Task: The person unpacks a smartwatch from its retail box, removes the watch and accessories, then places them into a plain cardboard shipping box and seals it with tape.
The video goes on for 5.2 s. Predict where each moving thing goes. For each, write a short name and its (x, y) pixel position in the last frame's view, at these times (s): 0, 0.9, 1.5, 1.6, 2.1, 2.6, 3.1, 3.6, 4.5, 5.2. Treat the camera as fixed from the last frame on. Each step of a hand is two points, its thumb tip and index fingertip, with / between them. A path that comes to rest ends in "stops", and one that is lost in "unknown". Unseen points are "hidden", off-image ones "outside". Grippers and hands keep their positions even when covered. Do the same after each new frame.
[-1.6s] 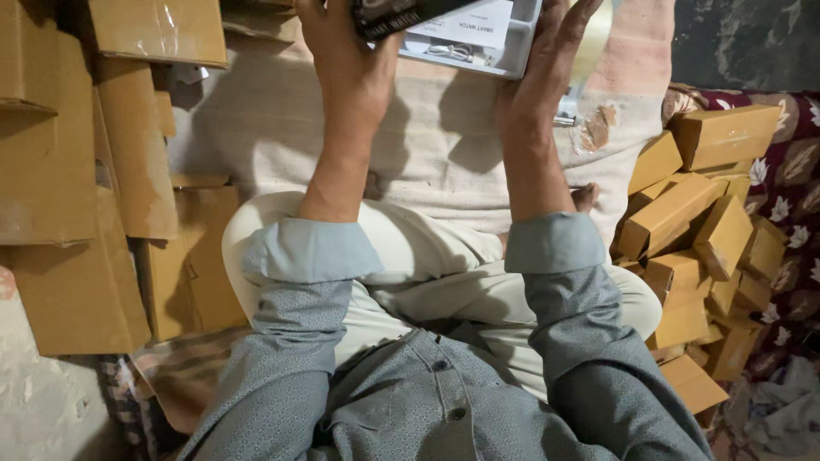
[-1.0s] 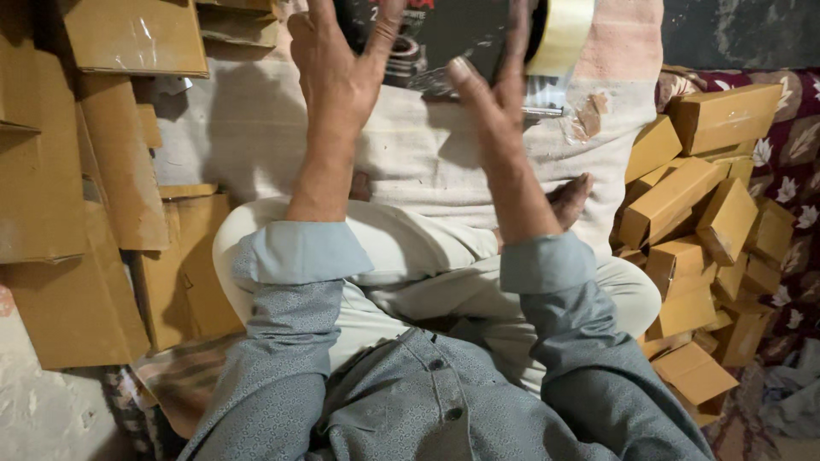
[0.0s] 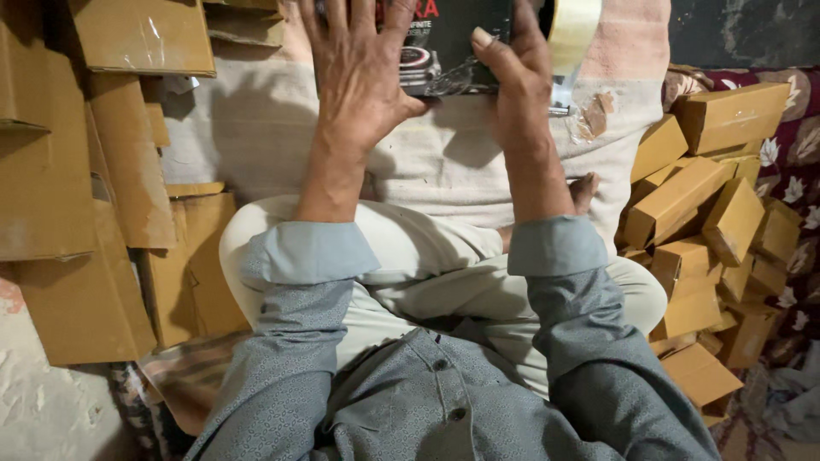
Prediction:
black ULTRA smartwatch retail box: (436, 41) (423, 101) (422, 93) (422, 95) (436, 95) (453, 95) (475, 95) (475, 95) (566, 133) (547, 179)
plain brown cardboard shipping box: hidden hidden hidden hidden (348, 36) (454, 197) (462, 240) (438, 225) (460, 238) (458, 258)
left hand: (430, 98)/outside (437, 104)/(400, 38) outside outside (385, 105)/(333, 108) (449, 151)/(428, 114) (475, 199)/(465, 188) (405, 137)/(398, 130) (441, 159)/(442, 142) (449, 158)/(449, 149)
right hand: (482, 37)/outside (457, 69)/(453, 67) (442, 69)/(448, 60) (441, 67)/(449, 56) (393, 107)/(441, 59) (490, 181)/(507, 135) (524, 155)/(513, 154) (509, 120)/(485, 127) (600, 129)/(611, 110) (520, 194)/(571, 115)

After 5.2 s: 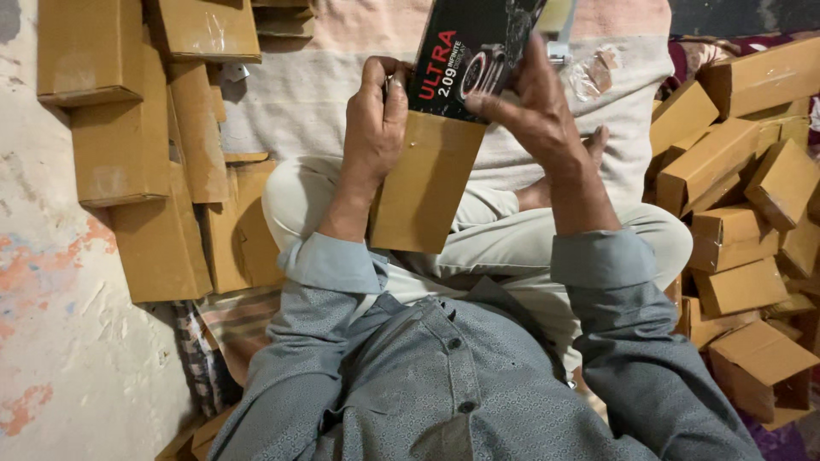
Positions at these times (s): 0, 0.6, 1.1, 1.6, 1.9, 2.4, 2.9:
black ULTRA smartwatch retail box: (471, 61) (418, 99) (433, 37) (435, 29) (428, 23) hidden hidden
plain brown cardboard shipping box: (427, 177) (415, 165) (437, 66) (432, 63) (428, 62) (422, 56) (427, 48)
left hand: (400, 73)/(404, 68) (373, 66)/(388, 66) (413, 16)/(417, 5) (403, 17)/(408, 11) (399, 5)/outside (390, 15)/(403, 1) (401, 6)/outside
right hand: (468, 96)/(505, 7) (431, 133)/(436, 95) (451, 54)/(460, 38) (509, 23)/outside (467, 18)/outside (464, 18)/(444, 9) outside

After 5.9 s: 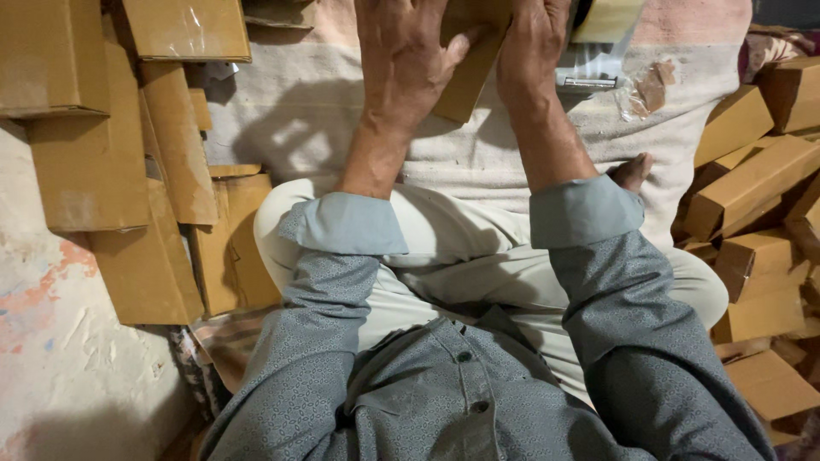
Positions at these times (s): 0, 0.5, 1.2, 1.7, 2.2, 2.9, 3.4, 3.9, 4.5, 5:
plain brown cardboard shipping box: (471, 58) (462, 63) (467, 100) (476, 104) (463, 95) (463, 106) (465, 94) (473, 78) (464, 79) (459, 76)
right hand: outside (502, 4)/(482, 9) outside/(504, 1) outside/(493, 14) outside/(487, 13) (439, 180)/(477, 120) (461, 169)/(470, 120) (470, 156)/(475, 121) (601, 45)/(605, 55) (600, 42)/(606, 53)

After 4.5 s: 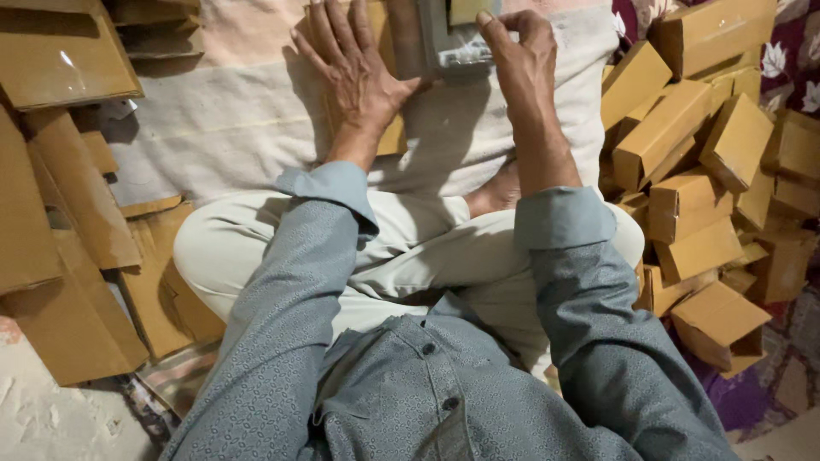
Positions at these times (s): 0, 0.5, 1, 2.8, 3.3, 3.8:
plain brown cardboard shipping box: (368, 77) (360, 74) (362, 78) (374, 95) (371, 80) (376, 96)
strip of clear tape: hidden hidden (461, 68) (471, 122) (366, 32) (387, 36)
left hand: (428, 79)/outside (437, 77)/outside (433, 81)/outside (426, 80)/(360, 26) (380, 60)/outside (384, 64)/(339, 1)
right hand: (485, 16)/(496, 24) (484, 13)/(493, 23) (473, 77)/(482, 89) (462, 130)/(475, 114) (369, 45)/outside (395, 42)/outside

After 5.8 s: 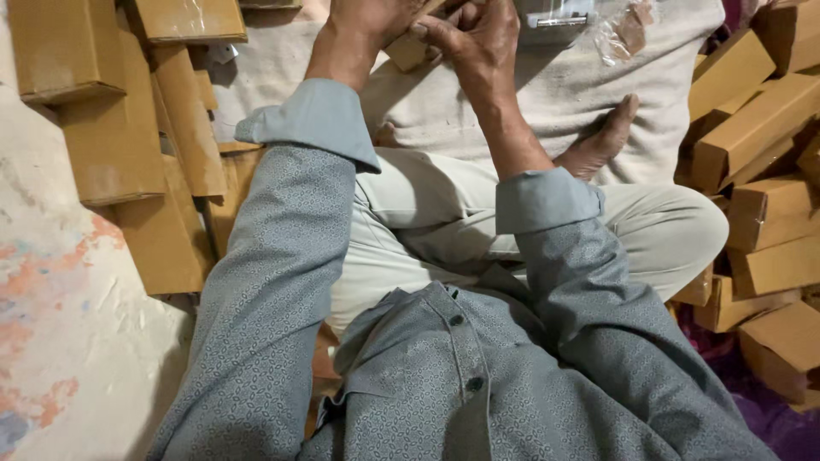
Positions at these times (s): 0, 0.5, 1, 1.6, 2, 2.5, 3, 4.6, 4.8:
plain brown cardboard shipping box: (416, 28) (420, 24) (417, 29) (410, 29) (404, 1) outside (399, 1) (399, 13) (401, 2)
right hand: (418, 15)/(447, 16) outside/(441, 2) (430, 34)/(446, 25) (430, 47)/(491, 27) outside outside outside outside outside

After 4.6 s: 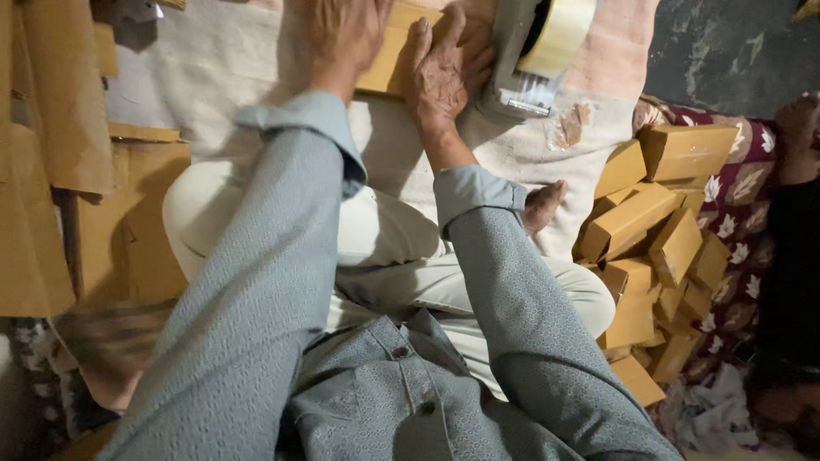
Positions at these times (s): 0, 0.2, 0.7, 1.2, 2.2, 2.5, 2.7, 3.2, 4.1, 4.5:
plain brown cardboard shipping box: (397, 49) (407, 41) (401, 46) (402, 39) (391, 54) (378, 77) (385, 36) (383, 54) (405, 43) (392, 42)
right hand: (415, 22)/(458, 4) (409, 26)/(460, 9) (415, 16)/(454, 7) (415, 21)/(450, 3) (454, 7)/(467, 9) (437, 55)/(455, 49) (448, 63)/(474, 39) (398, 54)/(451, 24) (344, 16)/outside (377, 21)/outside

